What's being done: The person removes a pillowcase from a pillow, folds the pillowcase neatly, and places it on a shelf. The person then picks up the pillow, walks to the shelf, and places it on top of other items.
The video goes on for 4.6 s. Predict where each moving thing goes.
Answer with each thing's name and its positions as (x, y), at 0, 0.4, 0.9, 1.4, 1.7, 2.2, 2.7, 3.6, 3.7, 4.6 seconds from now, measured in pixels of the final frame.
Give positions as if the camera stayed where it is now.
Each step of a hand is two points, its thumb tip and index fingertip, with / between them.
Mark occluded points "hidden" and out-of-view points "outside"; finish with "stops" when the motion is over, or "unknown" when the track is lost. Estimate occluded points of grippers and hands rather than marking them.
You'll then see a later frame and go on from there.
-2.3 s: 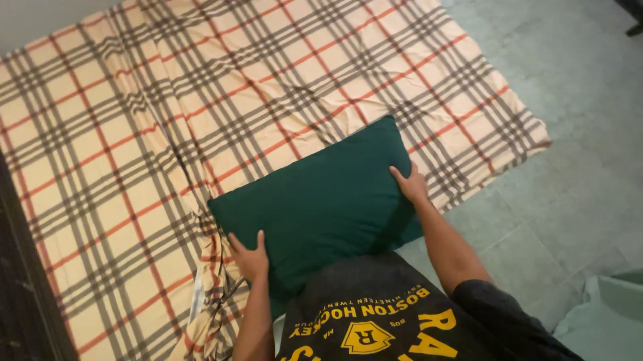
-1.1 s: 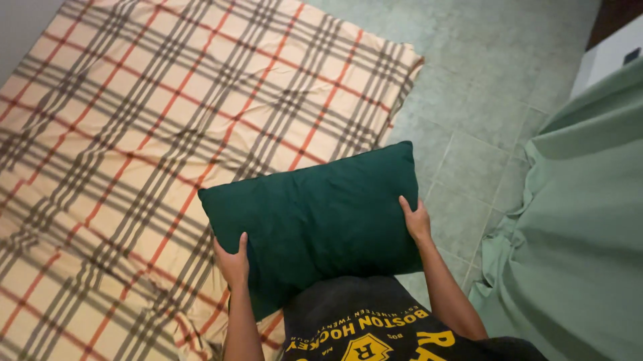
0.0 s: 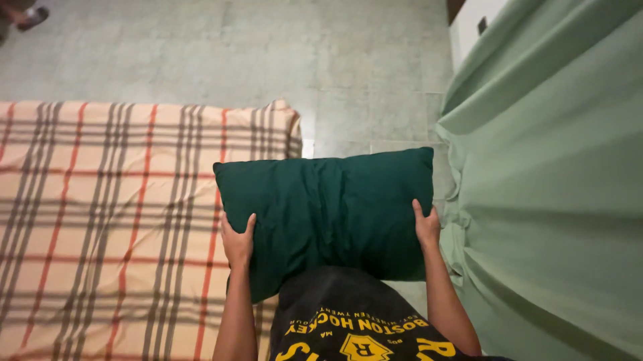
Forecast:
dark green pillow: (330, 216) (344, 168) (344, 102) (355, 48) (371, 7) outside outside outside outside outside
left hand: (254, 214)/(223, 212) (276, 149)/(250, 147) (279, 82)/(254, 82) (296, 28)/(272, 33) outside outside outside outside outside outside
right hand: (416, 197)/(424, 201) (424, 157)/(432, 167) (424, 91)/(432, 104) (430, 34)/(436, 51) outside/(444, 12) outside outside outside outside outside

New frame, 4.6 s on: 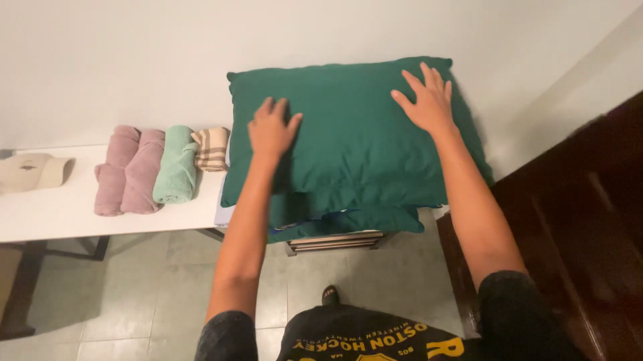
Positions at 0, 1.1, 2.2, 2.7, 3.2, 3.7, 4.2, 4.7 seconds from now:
dark green pillow: (350, 135) (353, 138) (362, 149) (374, 145) (359, 130) (361, 121) (354, 103) (353, 106)
dark green pillow: (347, 209) (347, 209) (347, 209) (347, 209) (347, 209) (363, 193) (361, 179) (355, 179)
left hand: (301, 117)/(285, 101) (304, 126)/(291, 108) (330, 193)/(301, 178) (329, 198)/(300, 178) (275, 169)/(236, 163) (349, 200)/(354, 210) (348, 190)/(350, 209) (347, 193)/(350, 210)
right hand: (392, 95)/(404, 76) (373, 100)/(379, 87) (348, 189)/(341, 161) (446, 163)/(469, 131) (441, 109)/(455, 89) (369, 144)/(346, 125) (359, 92)/(346, 72) (348, 108)/(337, 73)

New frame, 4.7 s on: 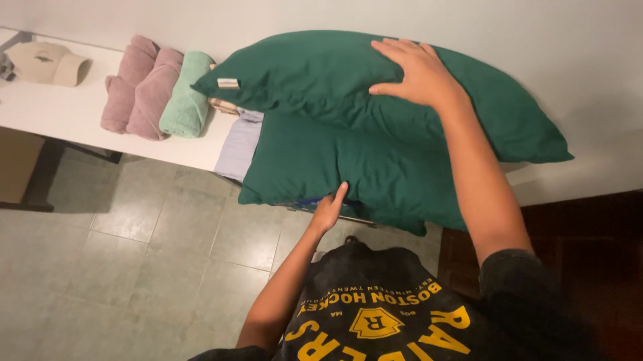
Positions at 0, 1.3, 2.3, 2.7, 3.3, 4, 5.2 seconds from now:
dark green pillow: (382, 88) (402, 95) hidden hidden hidden hidden hidden
left hand: (346, 184)/(347, 199) (339, 223)/(309, 200) outside outside outside outside outside
right hand: (373, 91)/(372, 44) (354, 217)/(341, 194) outside outside outside outside outside

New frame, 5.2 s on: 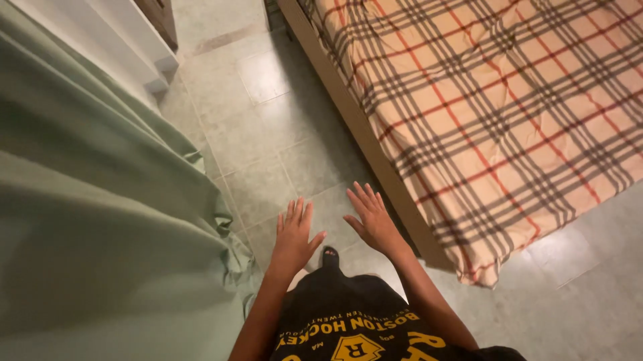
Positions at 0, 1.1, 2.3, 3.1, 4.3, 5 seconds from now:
beige plaid sheet: (502, 100) (502, 100) (502, 100) outside (405, 2) outside
left hand: (326, 234)/(310, 204) (258, 53)/(249, 28) outside outside outside outside
right hand: (344, 219)/(346, 192) (291, 55)/(297, 35) outside outside outside/(301, 4) outside

